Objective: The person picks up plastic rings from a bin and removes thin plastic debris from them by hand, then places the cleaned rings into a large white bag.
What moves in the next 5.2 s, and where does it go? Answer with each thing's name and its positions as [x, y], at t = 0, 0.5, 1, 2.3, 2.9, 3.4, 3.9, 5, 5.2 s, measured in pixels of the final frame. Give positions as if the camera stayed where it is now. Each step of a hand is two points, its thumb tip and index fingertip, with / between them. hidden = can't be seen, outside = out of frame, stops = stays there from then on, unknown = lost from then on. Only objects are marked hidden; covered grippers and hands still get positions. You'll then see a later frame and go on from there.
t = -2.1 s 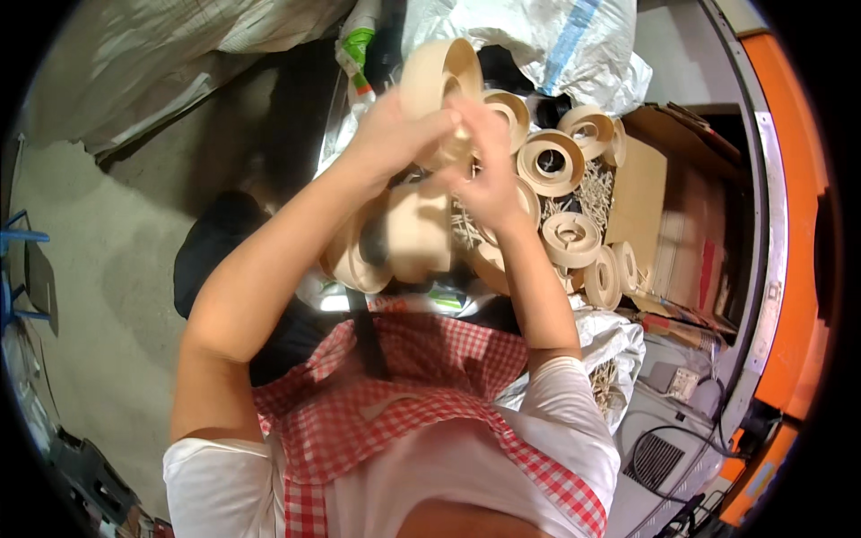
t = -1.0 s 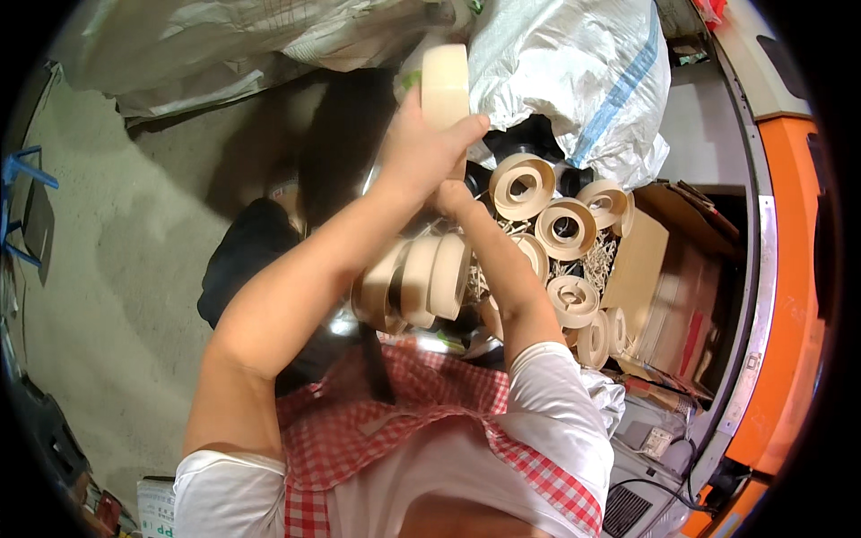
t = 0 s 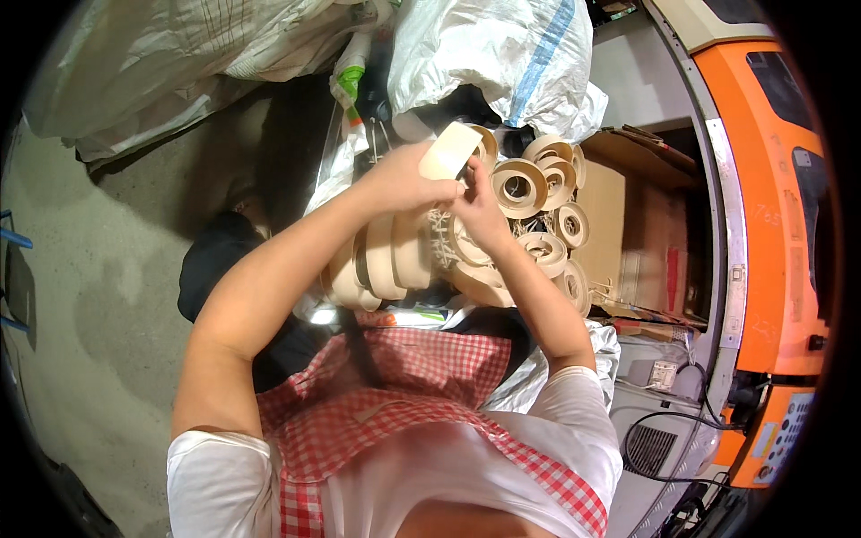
beige plastic ring: [444, 164] [448, 159] [438, 164] [428, 140] [419, 247] [547, 288] hidden hidden hidden
stack of beige plastic rings: [379, 258] [379, 258] [379, 258] [379, 258] [360, 259] [471, 233] hidden hidden hidden
beige plastic ring: [474, 238] [474, 238] [474, 238] [474, 238] [474, 238] hidden hidden [467, 182] [445, 147]
left hand: [462, 184]/[459, 162] [461, 185]/[458, 158] [460, 173]/[453, 161] [446, 164]/[440, 146] [358, 275]/[298, 227] [421, 308]/[441, 218] unknown
right hand: [444, 196]/[448, 162] [454, 167]/[441, 159] [435, 197]/[445, 161] [454, 175]/[446, 168] [418, 241]/[429, 215] [484, 248]/[503, 208] unknown

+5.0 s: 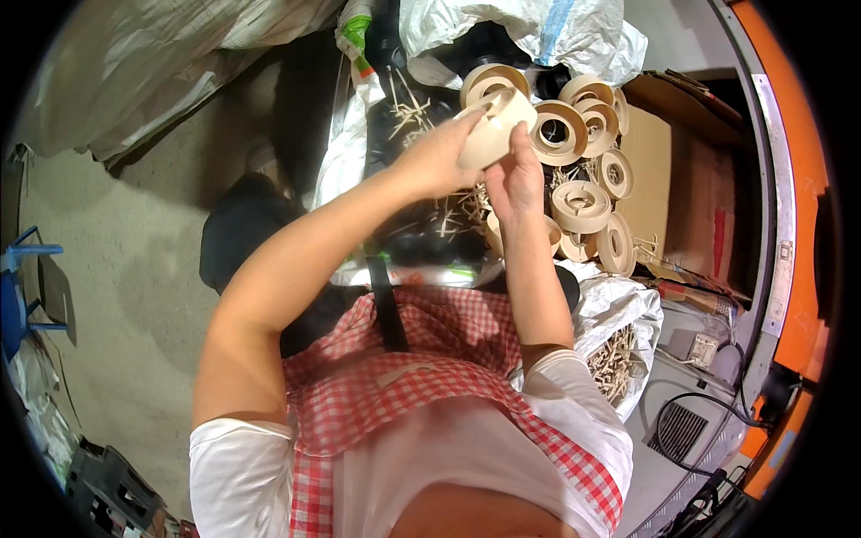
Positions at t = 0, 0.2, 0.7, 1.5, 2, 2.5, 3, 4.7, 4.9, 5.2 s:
beige plastic ring: [494, 128] [463, 91] [432, 89] [450, 165] [460, 165] [448, 155] [397, 129] [385, 133] stops
beige plastic ring: [522, 234] [522, 234] [522, 234] [522, 234] [522, 234] [522, 234] [539, 229] [454, 172] [451, 160] [415, 122]
left hand: [485, 172]/[480, 110] [469, 135]/[451, 85] [457, 124]/[433, 71] [466, 169]/[466, 152] [469, 185]/[468, 162] [464, 176]/[463, 157] [442, 158]/[422, 110] [473, 190]/[472, 154] [472, 181]/[468, 143] [432, 125]/[414, 105]
right hand: [527, 127]/[505, 115] [466, 161]/[470, 146] [440, 182]/[459, 151] [449, 191]/[469, 145] [449, 187]/[458, 153] [465, 172]/[467, 153] [514, 246]/[532, 221] [460, 194]/[492, 156] [462, 185]/[464, 157] [445, 152]/[456, 148]

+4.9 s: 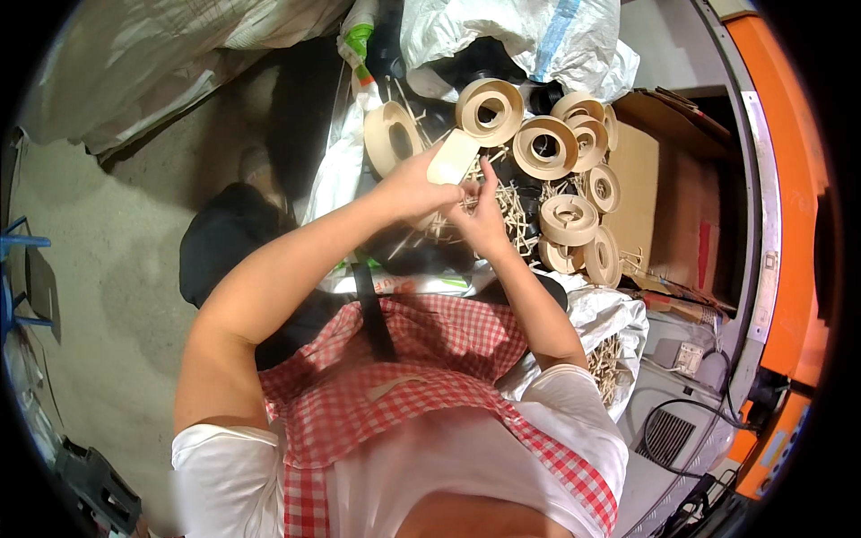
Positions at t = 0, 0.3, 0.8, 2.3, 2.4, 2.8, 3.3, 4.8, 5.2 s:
beige plastic ring: [447, 169] [413, 131] stops
beige plastic ring: [488, 112] [488, 112] [476, 136] [460, 180] [464, 176] [458, 140] [438, 114] stops
beige plastic ring: [569, 219] [569, 219] [569, 219] [569, 219] [569, 219] [569, 219] [531, 182] [466, 204] [483, 181]
left hand: [467, 191]/[464, 154] [428, 135]/[411, 114] [467, 133]/[440, 108] [481, 201]/[477, 164] [478, 199]/[472, 162] [471, 142]/[456, 116] [476, 145]/[459, 124] [492, 203]/[480, 199] [497, 202]/[490, 182]
right hand: [456, 194]/[458, 168] [439, 162]/[449, 158] [450, 184]/[461, 171] [470, 203]/[490, 175] [482, 209]/[468, 185] [483, 211]/[502, 188] [591, 191]/[559, 174] [462, 221]/[475, 191] [485, 215]/[494, 190]

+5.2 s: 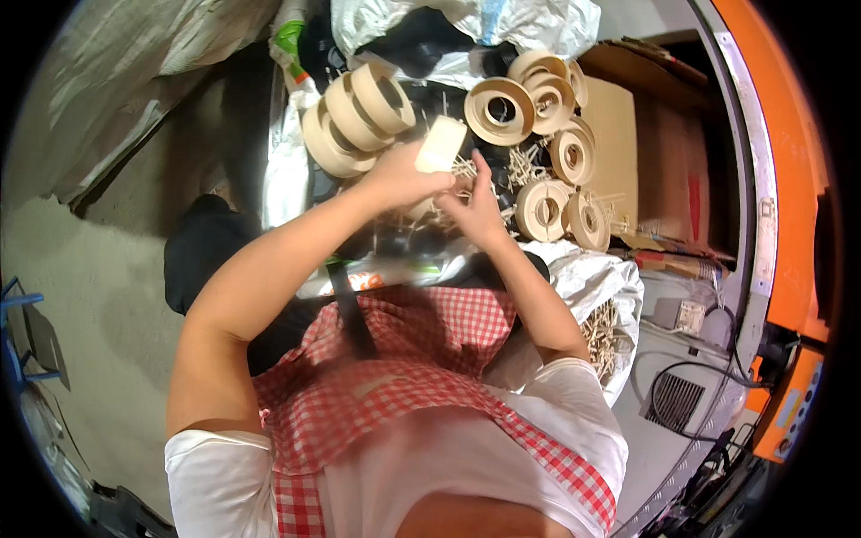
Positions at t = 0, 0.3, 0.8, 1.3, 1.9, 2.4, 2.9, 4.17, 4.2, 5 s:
beige plastic ring: [435, 159] [409, 95] [386, 78] stops
beige plastic ring: [545, 210] [547, 204] [511, 167] [411, 153] [428, 173] [430, 172] [434, 146] [402, 62] stops
beige plastic ring: [499, 110] [499, 110] [499, 110] [499, 110] [499, 110] [499, 110] [499, 110] [417, 130] [418, 131] [420, 137]
left hand: [449, 179]/[442, 158] [417, 91]/[408, 82] [432, 147]/[412, 131] [432, 147]/[434, 121] [447, 195]/[444, 156] [450, 190]/[447, 155] [458, 163]/[447, 137] [438, 129]/[419, 110] [438, 132]/[418, 111] [452, 141]/[433, 118]
right hand: [443, 194]/[451, 166] [491, 194]/[507, 177] [559, 175]/[540, 160] [429, 237]/[425, 225] [449, 164]/[444, 160] [444, 185]/[434, 181] [441, 198]/[441, 202] [382, 250]/[397, 226] [380, 254]/[402, 227] [401, 237]/[410, 218]

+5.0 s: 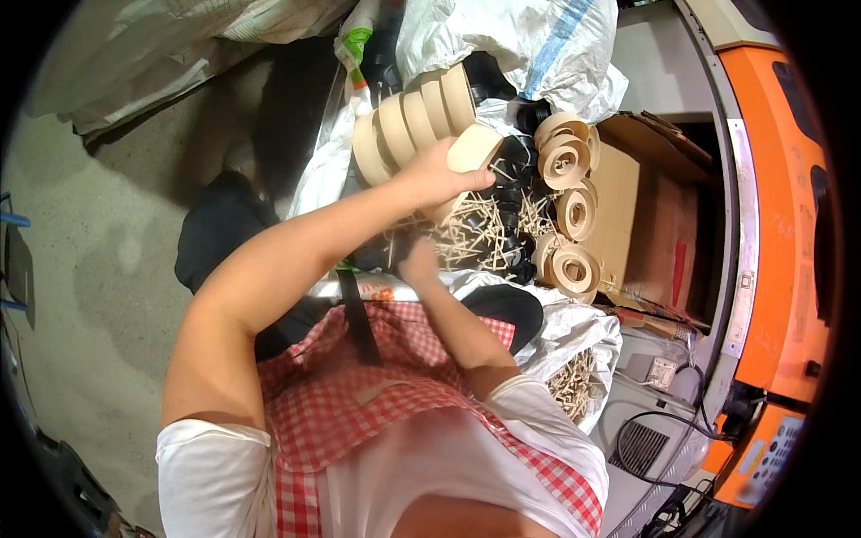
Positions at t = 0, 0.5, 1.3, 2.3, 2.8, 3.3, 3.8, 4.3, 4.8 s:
beige plastic ring: [373, 151] [373, 151] [373, 151] [373, 151] [373, 151] [373, 151] [381, 136] [368, 151] [432, 109]
beige plastic ring: [398, 132] [398, 132] [398, 132] [398, 132] [398, 132] [398, 132] [397, 125] [391, 141] [488, 122]
beige plastic ring: [421, 118] [421, 118] [421, 118] [421, 118] [421, 118] [421, 118] [421, 118] [415, 128] [539, 139]
beige plastic ring: [440, 105] [440, 105] [440, 105] [440, 105] [440, 105] [440, 105] [440, 105] [433, 115] [559, 166]
beige plastic ring: [460, 95] [460, 95] [460, 95] [460, 95] [460, 95] [460, 95] [460, 95] [453, 106] [577, 200]
beige plastic ring: [461, 168] [467, 197] [460, 198] [438, 226] [453, 188] [487, 228] [508, 172] [472, 102] [559, 223]
black plastic insert: hidden [491, 201] hidden hidden hidden [490, 217] [508, 169] hidden hidden
left hand: [496, 179]/[477, 154] [481, 208]/[485, 187] [483, 223]/[480, 200] [480, 211]/[464, 215] [475, 212]/[468, 185] [443, 223]/[492, 205] [408, 123]/[357, 99] [390, 165]/[374, 149] [435, 172]/[425, 109]
right hand: [407, 257]/[419, 240] [486, 203]/[501, 186] [469, 209]/[473, 190] [444, 243]/[457, 201] [466, 208]/[460, 216] [465, 239]/[461, 201] [497, 171]/[486, 152] [475, 88]/[468, 88] [507, 159]/[514, 148]

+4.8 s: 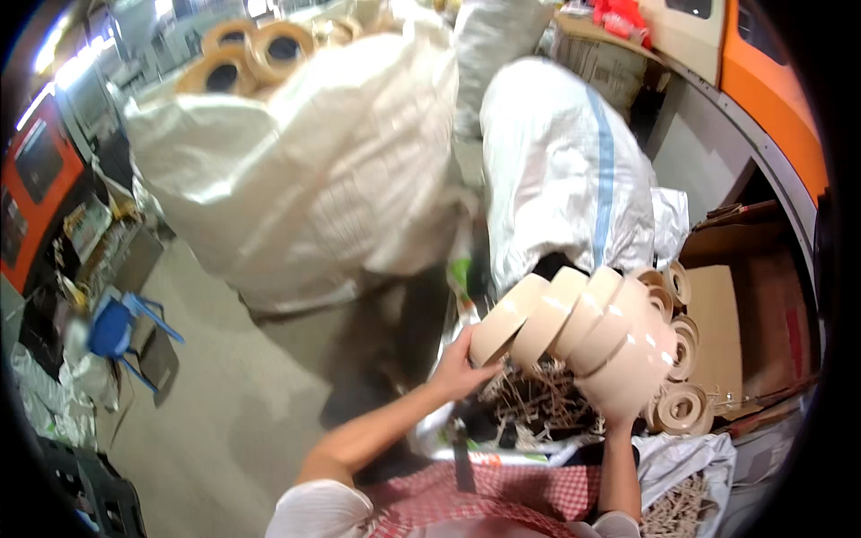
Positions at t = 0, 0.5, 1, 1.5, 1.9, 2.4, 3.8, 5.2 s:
beige plastic ring: [632, 374] [400, 42] hidden hidden hidden hidden hidden hidden
beige plastic ring: [657, 304] [657, 304] [657, 304] [657, 304] [647, 317] [633, 337] [541, 371] [524, 365]
beige plastic ring: [651, 285] [651, 285] [651, 285] [651, 285] [651, 285] [651, 285] [651, 285] [530, 340]
left hand: [501, 365]/[488, 327] [218, 57]/[153, 40] [421, 348]/[438, 297] [503, 399]/[514, 370] [521, 413]/[534, 388] [535, 411]/[549, 387] [557, 361]/[558, 360] [534, 328]/[526, 326]
right hand: [577, 340]/[588, 328] [348, 98]/[416, 33] [488, 343]/[486, 319] [577, 391]/[581, 384] [618, 336]/[640, 320] [611, 327]/[621, 312] [548, 393]/[550, 361] [543, 348]/[549, 337]

